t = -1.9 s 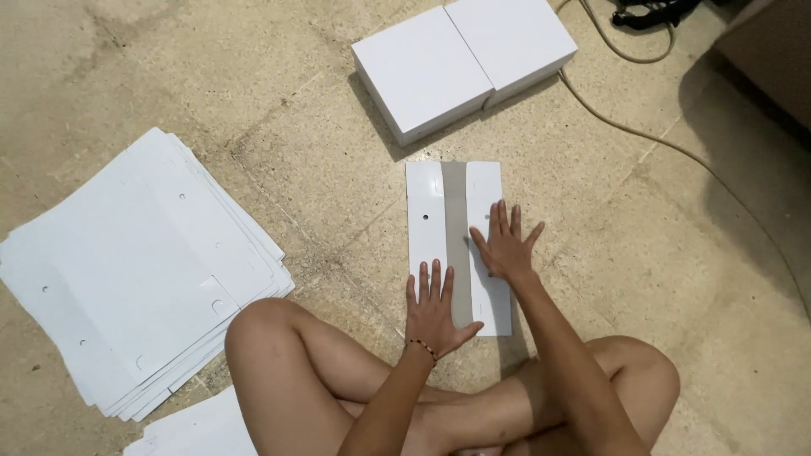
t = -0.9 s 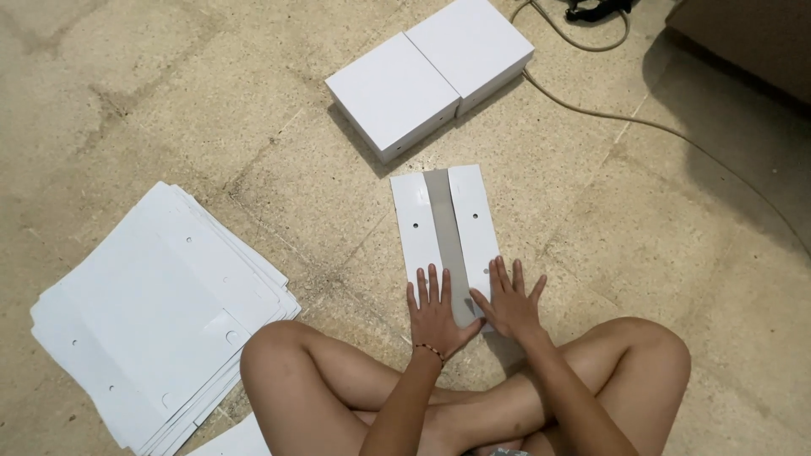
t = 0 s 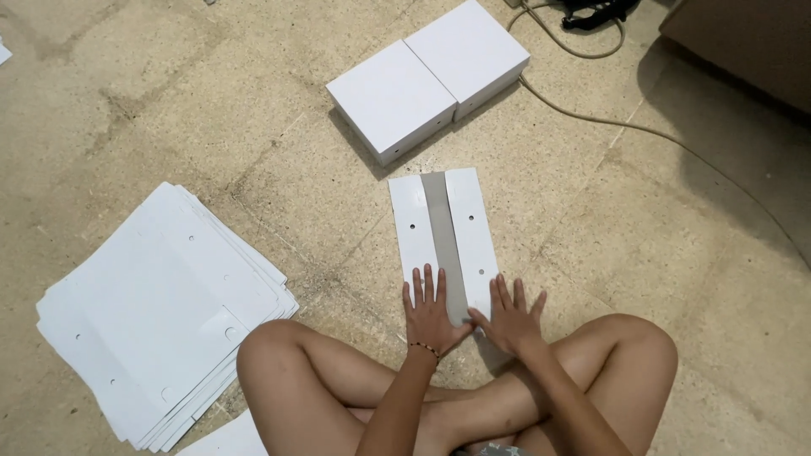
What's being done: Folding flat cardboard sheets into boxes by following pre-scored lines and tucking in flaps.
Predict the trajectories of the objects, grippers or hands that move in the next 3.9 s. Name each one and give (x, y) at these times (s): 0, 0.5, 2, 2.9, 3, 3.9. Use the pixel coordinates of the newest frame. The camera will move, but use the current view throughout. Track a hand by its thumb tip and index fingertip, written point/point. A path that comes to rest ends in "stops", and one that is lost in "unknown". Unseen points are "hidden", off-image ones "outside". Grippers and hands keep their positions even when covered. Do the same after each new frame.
right hand: (470, 307)/(494, 284) (456, 258)/(478, 236) (435, 188)/(460, 173) (458, 258)/(484, 238) (453, 232)/(481, 212) (464, 294)/(487, 270)

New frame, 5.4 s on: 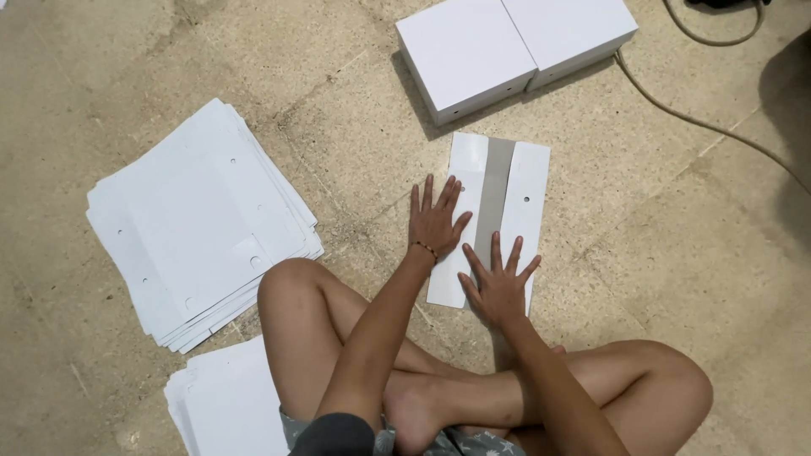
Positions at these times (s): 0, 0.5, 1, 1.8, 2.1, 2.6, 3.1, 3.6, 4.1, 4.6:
left hand: (471, 212)/(458, 185) (469, 211)/(453, 184) (464, 262)/(441, 231) (466, 298)/(436, 262) (465, 242)/(440, 214) (475, 187)/(448, 162) (469, 306)/(441, 266) (485, 180)/(465, 147) (468, 275)/(443, 239) (481, 174)/(455, 150)

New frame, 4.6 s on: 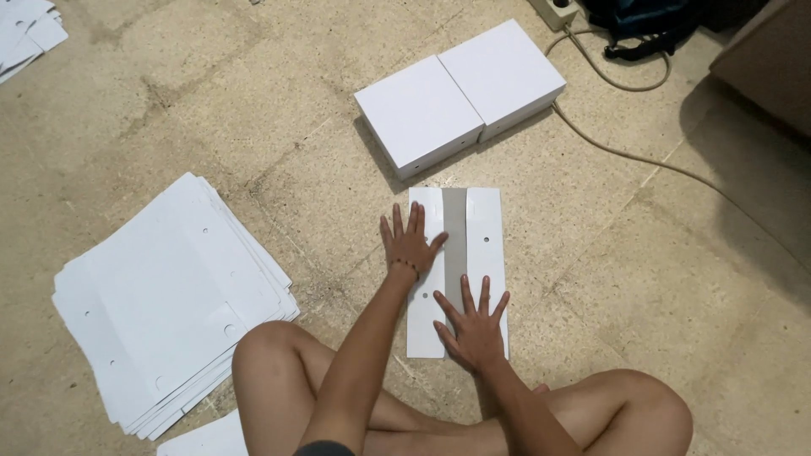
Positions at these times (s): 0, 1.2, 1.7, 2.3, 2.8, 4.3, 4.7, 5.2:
left hand: (447, 231)/(421, 209) (451, 219)/(424, 199) (448, 317)/(417, 287) (451, 222)/(422, 201) (441, 332)/(411, 299) (450, 240)/(426, 219) (447, 251)/(422, 230) (448, 258)/(421, 235)

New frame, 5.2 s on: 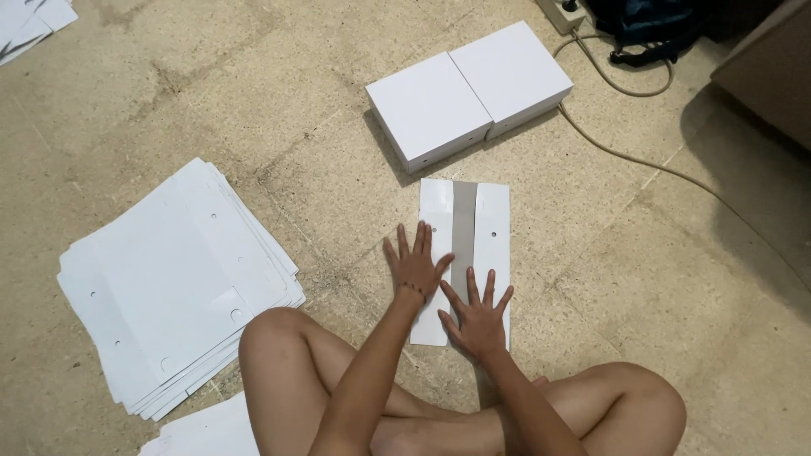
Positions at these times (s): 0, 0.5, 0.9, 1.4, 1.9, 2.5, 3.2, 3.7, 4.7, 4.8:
white and grey cardboard box blank: (463, 262) (457, 265) (456, 274) (469, 281) (460, 273) (447, 327) (451, 285) (451, 279) (449, 303) (451, 303)
left hand: (455, 251)/(428, 229) (464, 336)/(453, 303) (444, 351)/(452, 311) (385, 332)/(395, 301) (402, 344)/(379, 313) (360, 409)/(342, 383) (379, 391)/(387, 322) (376, 346)/(376, 320) (402, 406)/(385, 326) (404, 405)/(385, 326)
right hand: (440, 311)/(442, 283) (450, 312)/(455, 277) (472, 316)/(462, 294) (540, 344)/(541, 314) (525, 344)/(532, 317) (522, 378)/(518, 361) (516, 382)/(504, 336) (515, 366)/(509, 339) (468, 403)/(504, 343) (472, 398)/(506, 345)

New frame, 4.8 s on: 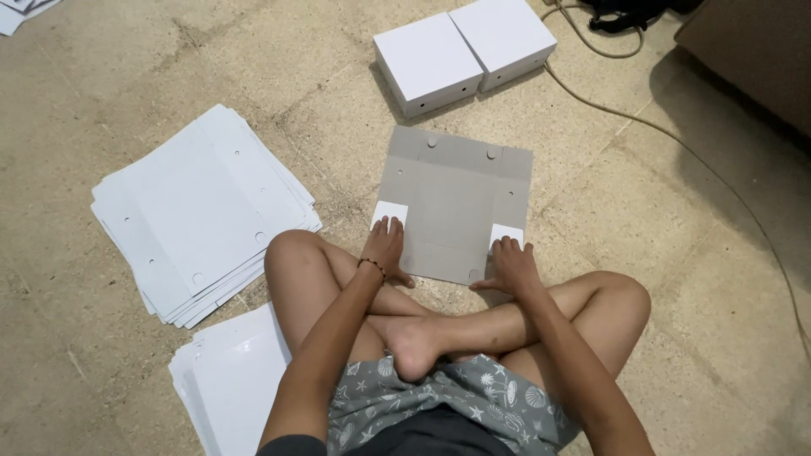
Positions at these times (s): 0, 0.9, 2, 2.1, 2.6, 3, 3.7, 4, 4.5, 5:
left hand: (413, 287)/(397, 225) (411, 280)/(399, 231) (423, 228)/(403, 227) (422, 223)/(402, 221) (420, 208)/(394, 206) (446, 218)/(407, 215) (416, 227)/(404, 230) (457, 238)/(417, 227) (436, 229)/(404, 225) (415, 225)/(399, 227)
right hand: (471, 288)/(500, 246) (473, 284)/(486, 249) (481, 246)/(492, 237) (485, 242)/(490, 231) (484, 230)/(503, 228) (462, 230)/(496, 230) (481, 243)/(494, 249) (453, 240)/(492, 248) (467, 237)/(499, 246) (482, 243)/(504, 252)

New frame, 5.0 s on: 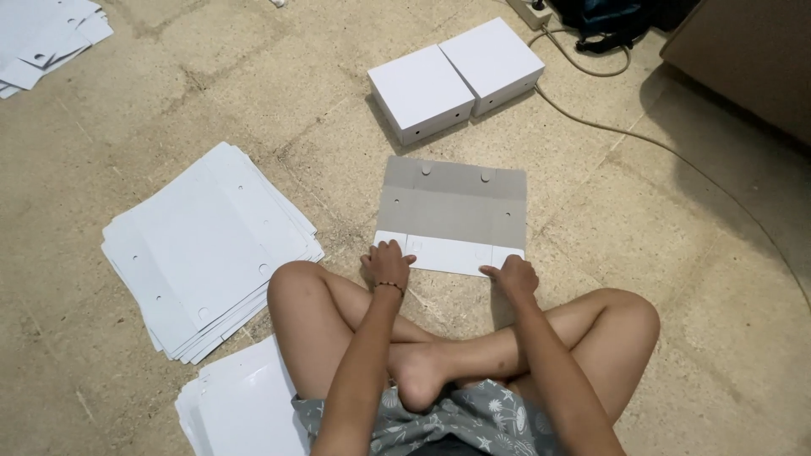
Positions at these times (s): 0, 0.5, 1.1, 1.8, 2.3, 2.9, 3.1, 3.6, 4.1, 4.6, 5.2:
white and grey cardboard box blank: (451, 224) (451, 223) (451, 224) (453, 238) (449, 234) (441, 226) (444, 249) (450, 252) (451, 243) stops
left hand: (413, 254)/(398, 257) (429, 257)/(404, 261) (431, 257)/(394, 256) (409, 247)/(417, 225) (422, 271)/(426, 221) (386, 275)/(389, 252) (377, 258)/(375, 249) (416, 300)/(394, 255) (407, 268)/(395, 261) (429, 252)/(406, 252) (440, 265)/(409, 260)
right hand: (480, 268)/(503, 277) (469, 271)/(495, 275) (467, 268)/(499, 273) (499, 252)/(508, 244) (508, 276)/(525, 238) (511, 274)/(501, 259) (511, 272)/(514, 266) (489, 319)/(499, 268) (488, 286)/(499, 259) (465, 273)/(489, 271) (466, 270)/(496, 273)

